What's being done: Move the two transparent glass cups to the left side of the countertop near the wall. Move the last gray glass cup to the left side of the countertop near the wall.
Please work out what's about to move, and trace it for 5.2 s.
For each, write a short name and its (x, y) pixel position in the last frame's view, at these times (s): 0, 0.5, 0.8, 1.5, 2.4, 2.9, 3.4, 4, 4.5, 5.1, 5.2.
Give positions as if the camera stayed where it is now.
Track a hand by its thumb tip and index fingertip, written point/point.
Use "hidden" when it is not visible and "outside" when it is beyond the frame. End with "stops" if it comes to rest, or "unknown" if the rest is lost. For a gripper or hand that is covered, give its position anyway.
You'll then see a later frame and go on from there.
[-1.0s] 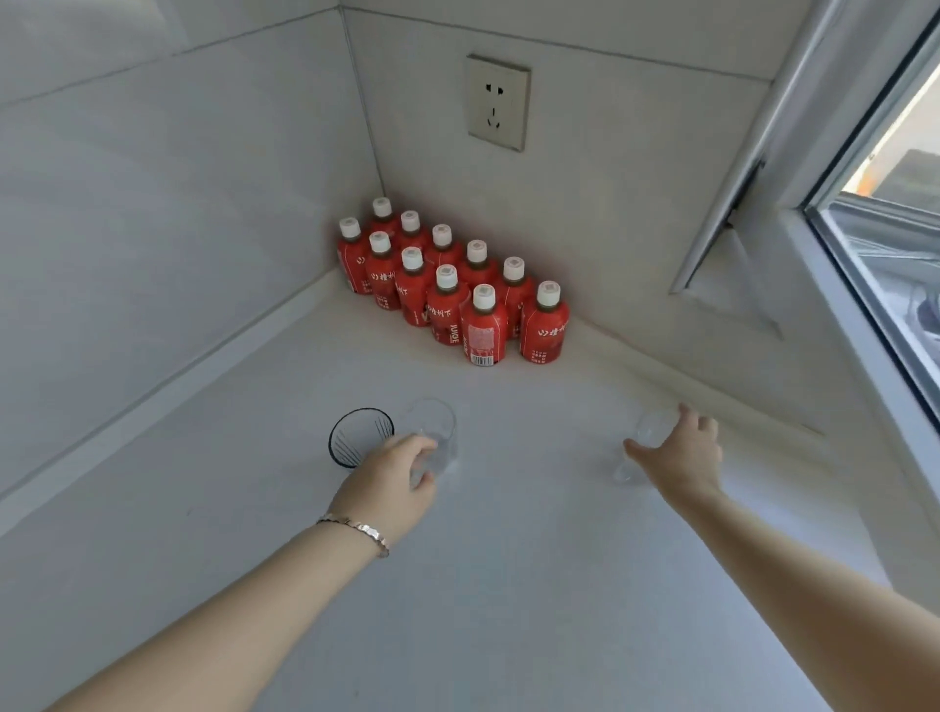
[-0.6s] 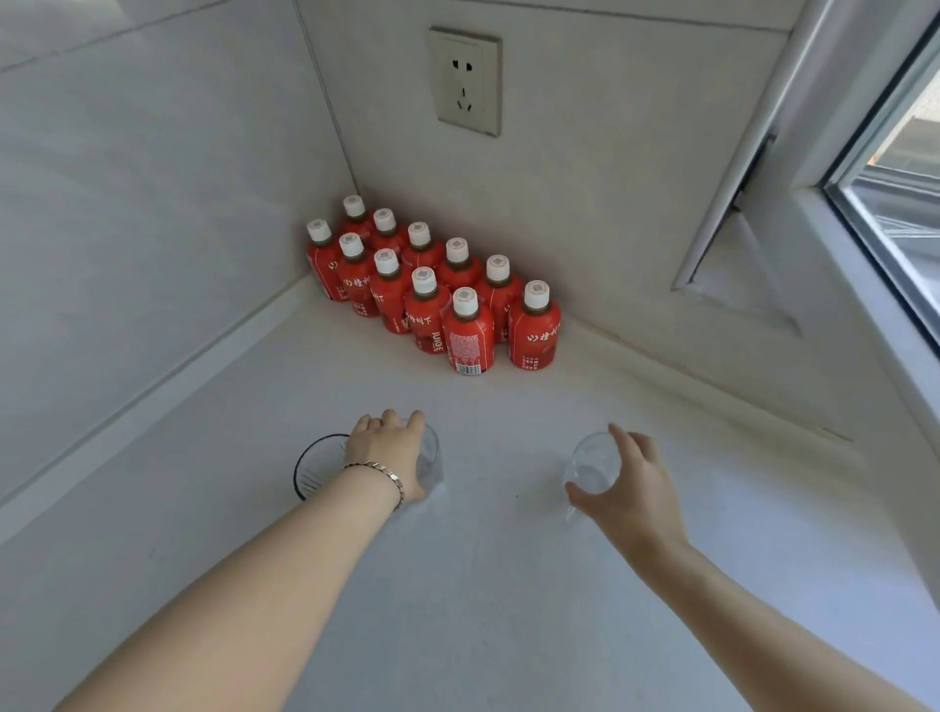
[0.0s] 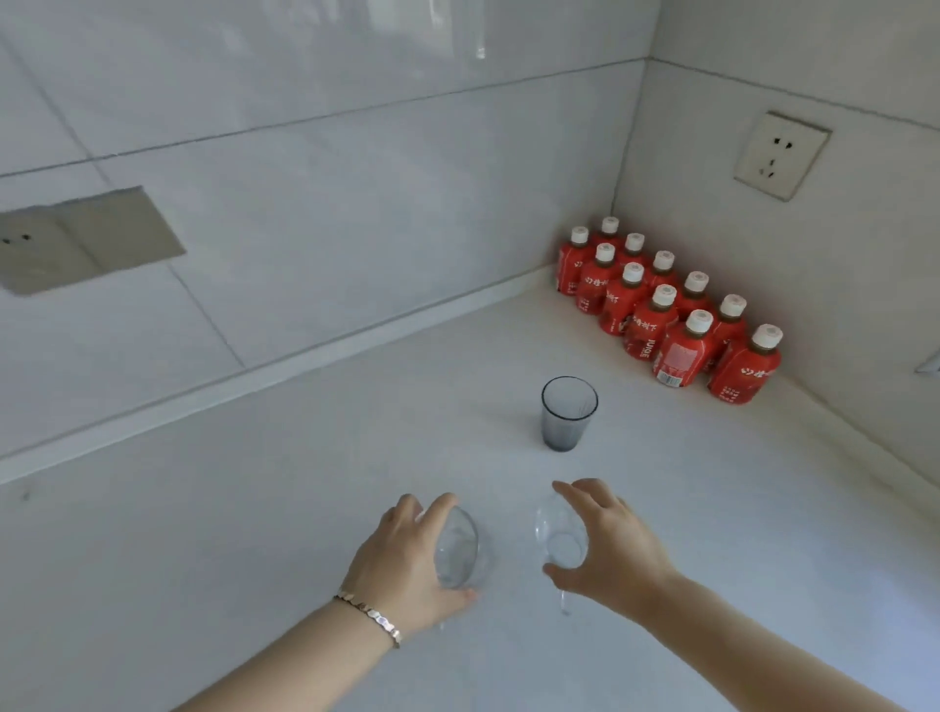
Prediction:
clear glass cup with handle: (454, 549) outside outside outside hidden hidden hidden hidden hidden outside outside
clear glass cup with handle: (561, 536) outside outside outside outside stops
gray ribbed glass cup: (567, 413) (567, 413) (567, 413) (567, 413) (567, 413) (567, 413) (567, 413) (556, 415) (388, 497) outside outside
left hand: (483, 582)/(462, 488) outside outside outside outside outside (229, 577)/(245, 565) (369, 481)/(377, 477) (271, 520)/(278, 520) outside outside
right hand: (537, 559)/(547, 468) outside outside outside outside outside (390, 572)/(411, 551) (534, 421)/(589, 394) (369, 523)/(401, 455) outside outside

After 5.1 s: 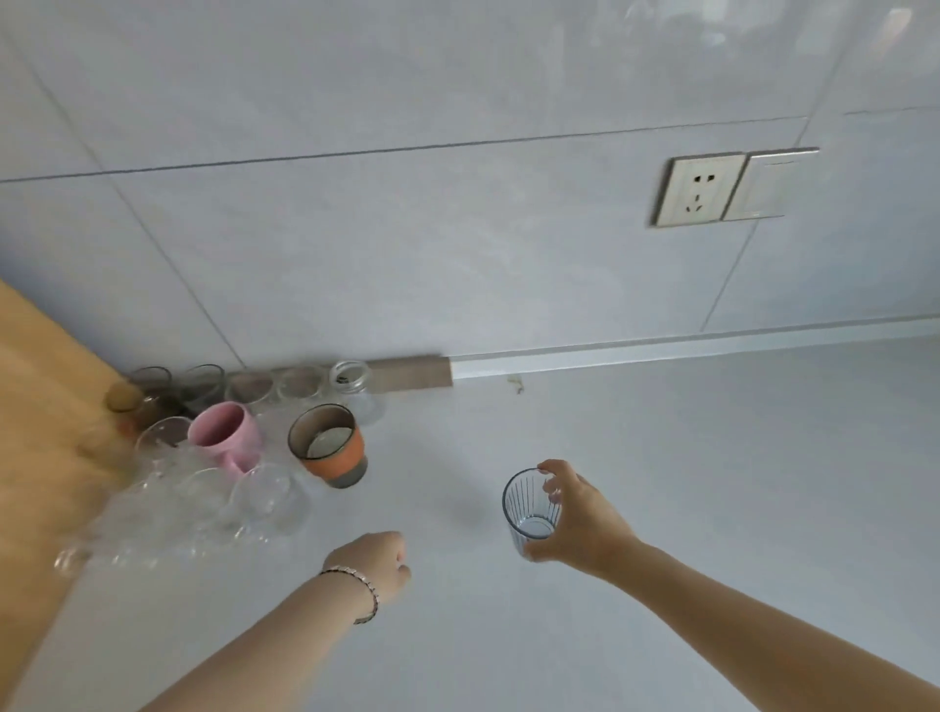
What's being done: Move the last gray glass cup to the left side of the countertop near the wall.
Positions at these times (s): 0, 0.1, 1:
gray ribbed glass cup: (532, 511) (468, 512) (307, 507)
left hand: (403, 560)/(404, 562) (337, 572)/(337, 573) (221, 635)/(206, 641)
right hand: (522, 546)/(533, 468) (457, 541)/(474, 469) (316, 560)/(350, 508)

